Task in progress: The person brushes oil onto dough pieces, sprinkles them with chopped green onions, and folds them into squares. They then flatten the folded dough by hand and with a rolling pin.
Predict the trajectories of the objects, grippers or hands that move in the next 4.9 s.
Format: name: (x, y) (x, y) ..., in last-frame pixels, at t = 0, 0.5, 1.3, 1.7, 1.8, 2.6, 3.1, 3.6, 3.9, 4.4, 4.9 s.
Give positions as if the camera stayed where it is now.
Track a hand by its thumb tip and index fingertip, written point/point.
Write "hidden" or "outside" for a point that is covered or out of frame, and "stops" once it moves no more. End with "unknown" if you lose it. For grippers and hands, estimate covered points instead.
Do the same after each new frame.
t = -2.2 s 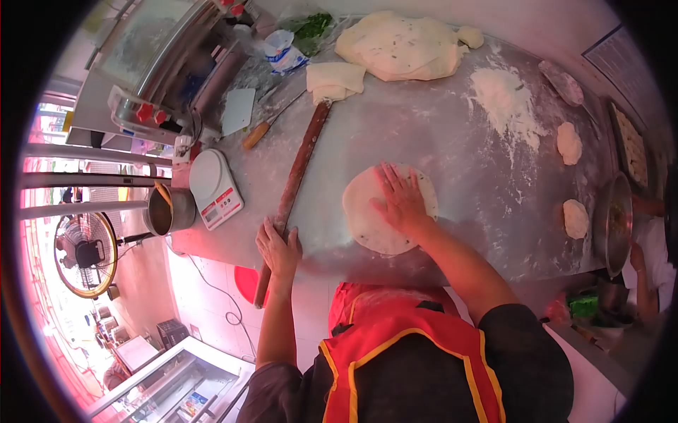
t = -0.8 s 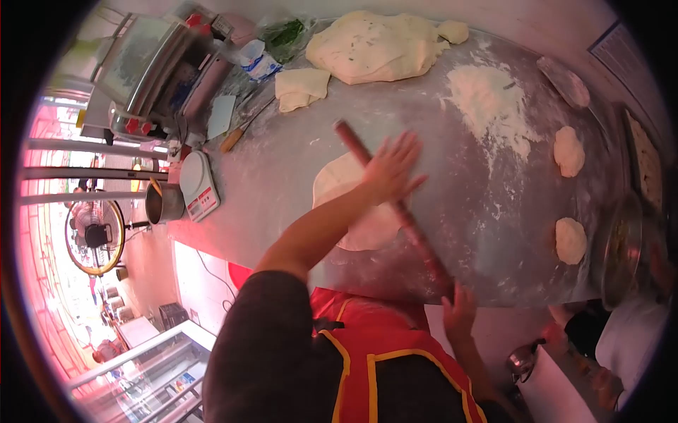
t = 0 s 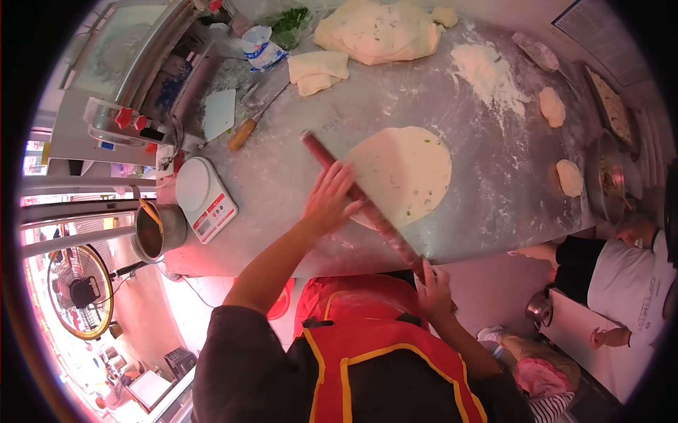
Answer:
long wooden rolling pin: (376, 217) (389, 223) (367, 211) (387, 238) (356, 224) (263, 204) (267, 192) stops
round flat scallion dough sheet: (398, 178) (398, 178) (398, 178) (398, 178) (398, 178) (392, 173) (333, 198) (380, 24) (367, 32) stops
folded scallion dough piece: (318, 69) (318, 69) (318, 69) (318, 69) (318, 69) (318, 69) (318, 69) (318, 69) (320, 70) (311, 64) (309, 53)
left hand: (357, 203)/(354, 170) (318, 263)/(314, 250) (312, 273)/(308, 249) (327, 290)/(323, 273) (314, 285)/(307, 268) (266, 277)/(253, 275) (362, 176)/(354, 165) (349, 6)/(335, 8) (305, 64)/(295, 73) (303, 75)/(296, 59) (303, 45)/(301, 45)
right hand: (420, 281)/(427, 260) (427, 216)/(426, 190) (373, 171)/(368, 145) (418, 225)/(413, 197) (386, 202)/(378, 176) (433, 170)/(443, 165) (370, 233)/(362, 217) (497, 111)/(507, 104) (425, 118)/(425, 94) (326, 70)/(321, 52) (321, 59)/(324, 48)

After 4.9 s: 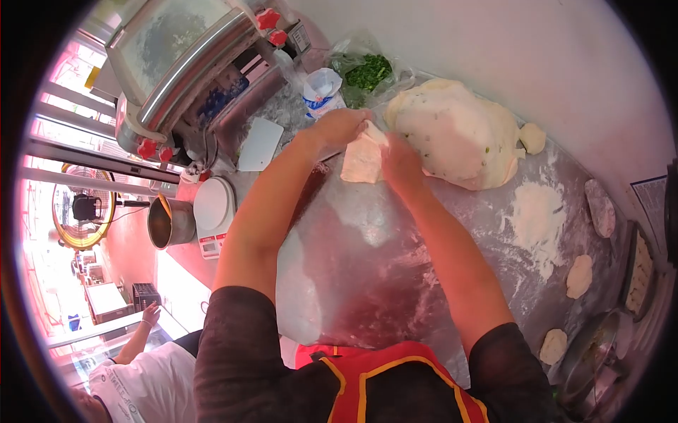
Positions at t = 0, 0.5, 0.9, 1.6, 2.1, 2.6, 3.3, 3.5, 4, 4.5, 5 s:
folded scallion dough piece: (370, 135) (400, 252) (386, 289) (371, 306) (397, 306) (434, 319) (437, 322) (442, 279) (439, 225) (439, 278) (423, 283)
left hand: (366, 125)/(365, 121) (383, 232)/(383, 221) (375, 261)/(380, 252) (363, 319)/(368, 305) (387, 309)/(389, 295) (427, 308)/(423, 290) (429, 321)/(422, 308) (431, 299)/(436, 286) (447, 237)/(437, 210) (444, 289)/(437, 266) (421, 279)/(412, 268)
right hand: (378, 150)/(388, 135) (410, 250)/(406, 246) (388, 328)/(398, 310) (376, 324)/(376, 309) (408, 308)/(416, 298) (434, 310)/(438, 293) (459, 331)/(450, 321) (466, 287)/(448, 281) (456, 216)/(445, 222) (450, 272)/(449, 264) (435, 275)/(441, 258)

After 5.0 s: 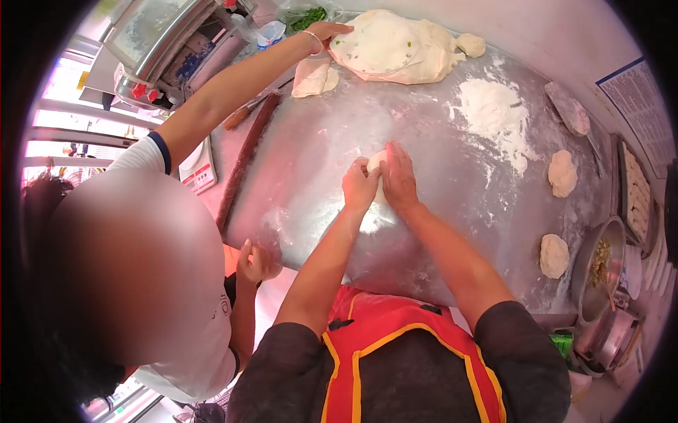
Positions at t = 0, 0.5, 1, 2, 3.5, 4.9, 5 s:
long wooden rolling pin: (239, 169) (239, 169) (239, 169) (351, 217) (375, 146) (370, 184) (371, 218)
folded scallion dough piece: (378, 172) (392, 198) (407, 194) (341, 178) stops
left hand: (376, 168)/(366, 162) (376, 192)/(368, 182) (319, 220)/(306, 205) (331, 230)/(328, 219) (334, 123)/(318, 99) (325, 175)/(304, 152) (325, 217)/(305, 193)
right hand: (385, 159)/(389, 143) (397, 191)/(402, 172) (403, 198)/(401, 179) (435, 201)/(430, 179) (447, 142)/(456, 119) (422, 172)/(429, 148) (423, 214)/(429, 189)

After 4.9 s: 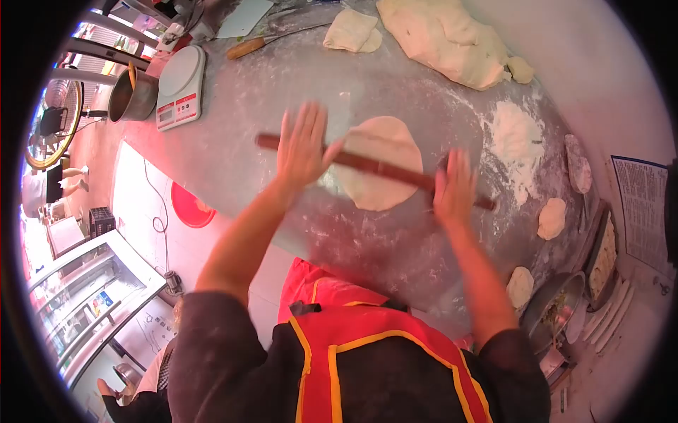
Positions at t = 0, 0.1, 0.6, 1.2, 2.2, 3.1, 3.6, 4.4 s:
long wooden rolling pin: (376, 167) (367, 205) (366, 188) (365, 228) (406, 126) (284, 112) stops
folded scallion dough piece: (378, 163) (378, 163) (378, 163) (338, 186) (407, 152) (398, 174) (346, 213) (401, 206)
left hand: (338, 146)/(321, 112) (323, 194)/(307, 160) (314, 174)/(311, 147) (307, 243)/(309, 228) (380, 75)/(372, 46) (312, 179)/(308, 164) (359, 198)/(362, 184) (347, 206)/(340, 199)
right hand: (439, 177)/(455, 155) (426, 218)/(441, 196) (422, 197)/(440, 173) (329, 161)/(338, 155) (473, 117)/(490, 100) (392, 161)/(399, 154) (472, 193)/(495, 183) (427, 202)/(446, 183)

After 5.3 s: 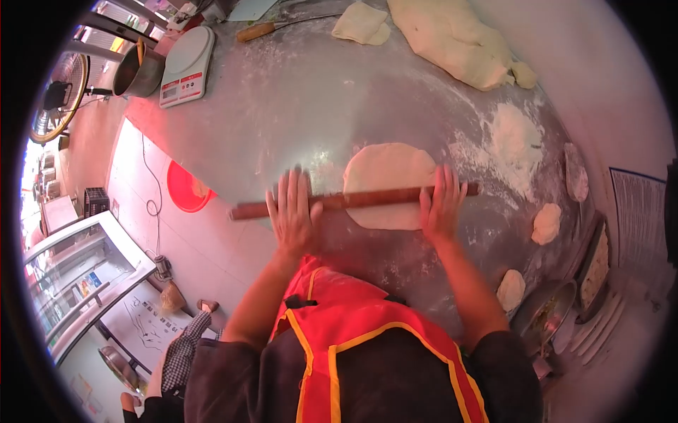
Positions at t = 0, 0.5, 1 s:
long wooden rolling pin: (355, 200) (349, 182) (347, 181)
left hand: (317, 201)/(302, 174) (315, 176)/(304, 144) (308, 178)/(297, 148)
right hand: (425, 190)/(438, 165) (422, 176)/(433, 151) (423, 182)/(435, 158)

